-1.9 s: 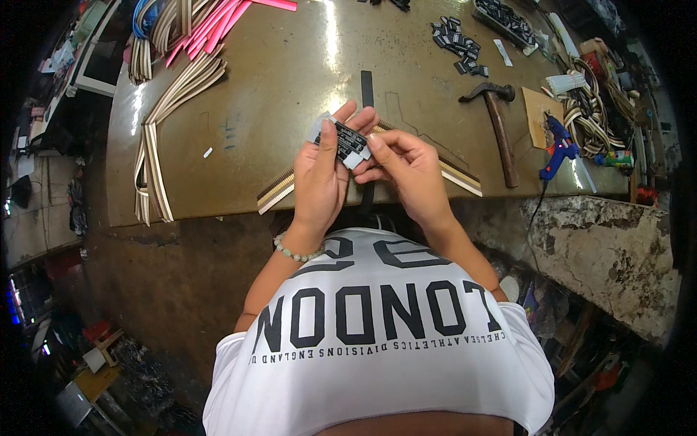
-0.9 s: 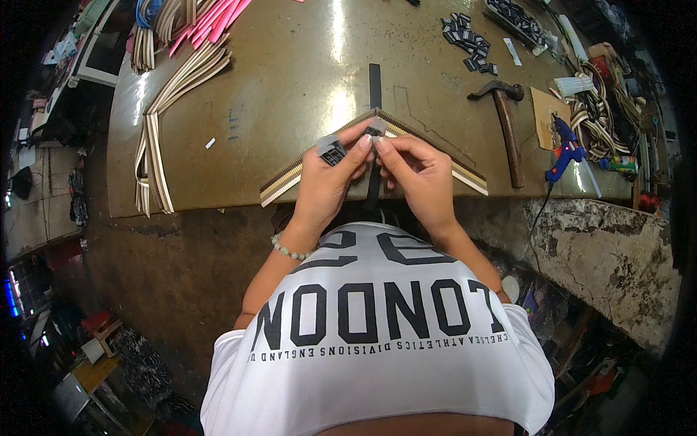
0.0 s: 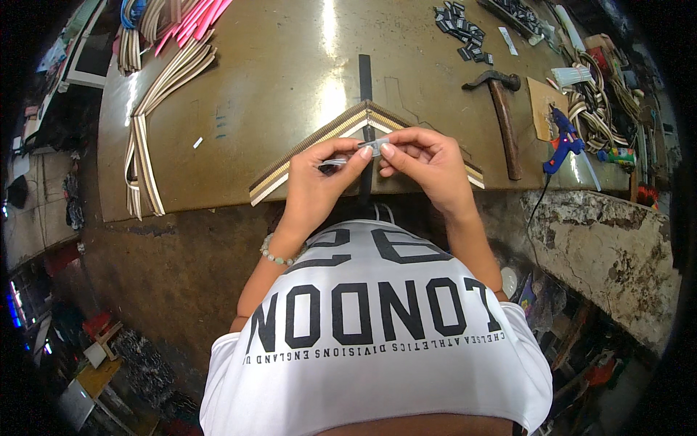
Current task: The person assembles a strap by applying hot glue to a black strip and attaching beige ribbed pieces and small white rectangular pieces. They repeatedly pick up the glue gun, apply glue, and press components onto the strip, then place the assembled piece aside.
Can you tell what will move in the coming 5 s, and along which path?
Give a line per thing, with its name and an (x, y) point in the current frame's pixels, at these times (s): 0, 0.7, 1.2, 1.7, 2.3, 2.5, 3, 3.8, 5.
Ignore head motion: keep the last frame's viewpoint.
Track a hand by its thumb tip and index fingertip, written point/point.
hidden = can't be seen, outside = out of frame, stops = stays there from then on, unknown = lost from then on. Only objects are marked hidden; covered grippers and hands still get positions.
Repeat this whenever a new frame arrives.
stack of black and white labels: (332, 163) (340, 128) (341, 127) (344, 128) (361, 126) (363, 129) (331, 136) (343, 108) hidden
single black and white label: (375, 145) (362, 116) (365, 114) (365, 112) (361, 114) (360, 115) (357, 117) (370, 107) hidden
beige striped V-shaped strap: (366, 113) (366, 113) (366, 113) (366, 113) (366, 113) (366, 113) (366, 113) (376, 103) hidden
black fabric strip: (368, 132) (368, 132) (368, 132) (376, 129) (381, 114) (365, 61) (365, 61) (388, 59) hidden
claw hammer with wooden handle: (503, 116) (503, 116) (503, 116) (503, 116) (503, 116) (503, 116) (431, 120) (523, 126) (512, 118)
left hand: (366, 155)/(361, 148) (355, 122)/(344, 117) (356, 122)/(349, 116) (357, 125)/(354, 115) (370, 127)/(363, 107) (370, 124)/(369, 100) (337, 136)/(334, 116) (341, 114)/(351, 100) outside
right hand: (385, 150)/(379, 139) (367, 114)/(377, 114) (391, 133)/(410, 126) (386, 119)/(375, 105) (375, 98)/(371, 92) (412, 36)/(420, 10) (424, 128)/(432, 132) (516, 129)/(529, 134) (509, 127)/(522, 131)

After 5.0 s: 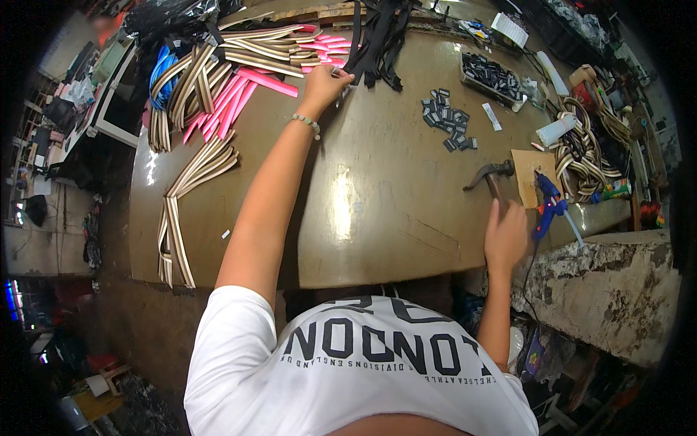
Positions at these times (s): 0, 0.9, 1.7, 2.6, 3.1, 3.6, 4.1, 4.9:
stack of black and white labels: hidden hidden (312, 255) (327, 247) (326, 246) (330, 247) (330, 247) hidden
blue hot glue gun: (550, 202) (550, 202) (550, 202) (550, 202) (548, 169) (403, 198) (392, 178) (544, 195)
black fabric strip: (355, 49) (326, 32) (345, 183) (347, 202) stops
left hand: (352, 79)/(343, 79) (338, 35)/(325, 36) (334, 248)/(331, 249) (350, 253)/(351, 233) (355, 259)/(356, 239) (354, 261)/(357, 239) (356, 261)/(357, 241) (172, 201)/(163, 203)
right hand: (496, 203)/(510, 203) (493, 201)/(505, 203) (342, 192)/(338, 195) (494, 194)/(497, 203) (534, 173)/(544, 168) (400, 209)/(413, 187) (400, 190)/(400, 166) (531, 218)/(544, 220)

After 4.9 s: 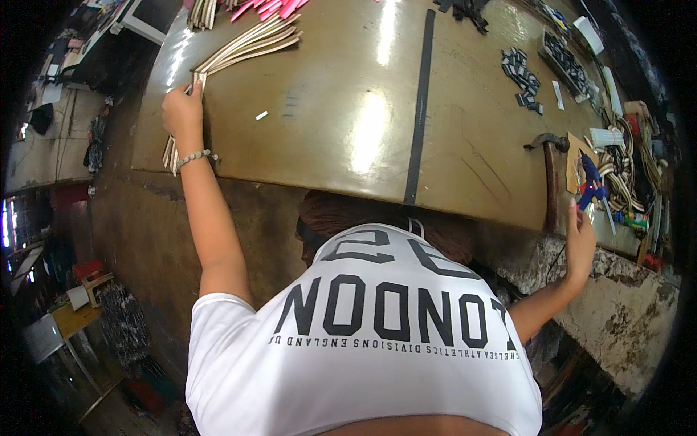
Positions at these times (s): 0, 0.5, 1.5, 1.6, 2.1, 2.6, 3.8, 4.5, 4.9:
stack of black and white labels: hidden hidden (391, 75) (394, 95) (396, 108) hidden (389, 123) stops
blue hot glue gun: (592, 182) (592, 182) (592, 182) (592, 182) (592, 182) (592, 182) (522, 109) (470, 133) (601, 177)
beige striped V-shaped strap: (198, 78) (194, 77) (444, 96) (433, 106) (426, 111) (427, 113) (441, 118) stops
left hand: (198, 83)/(186, 86) (196, 82)/(180, 77) (420, 83)/(402, 72) (419, 100)/(402, 90) (413, 110)/(397, 104) (368, 115)/(360, 101) (403, 121)/(401, 108) stops
right hand: (571, 201)/(577, 211) (529, 177)/(541, 156) (436, 95)/(437, 77) (430, 106)/(433, 95) (427, 118)/(433, 109) (425, 121)/(420, 111) (522, 119)/(536, 107) (459, 146)/(480, 124) (594, 171)/(590, 180)

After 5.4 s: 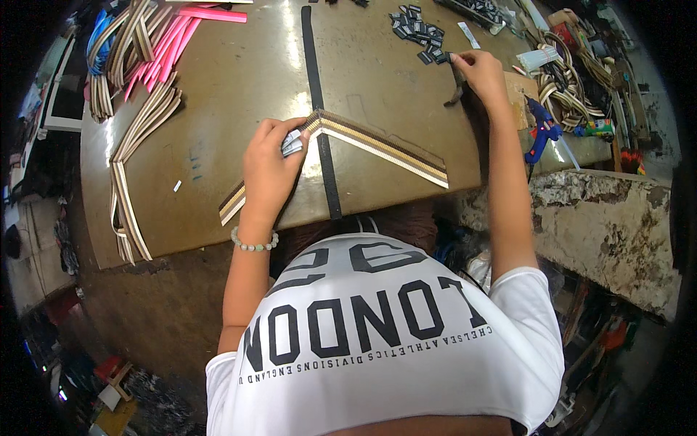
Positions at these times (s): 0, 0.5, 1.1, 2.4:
stack of black and white labels: (292, 143) (305, 160) (285, 178) (301, 154)
black fabric strip: (318, 107) (318, 107) (318, 107) (328, 127)
small black folded tag: (450, 58) (421, 64) (430, 57) (327, 141)
left hand: (307, 135)/(301, 122) (321, 152)/(319, 135) (307, 166)/(302, 150) (321, 146)/(317, 134)
right hand: (456, 58)/(466, 60) (436, 67)/(438, 59) (425, 67)/(426, 59) (349, 221)/(336, 209)

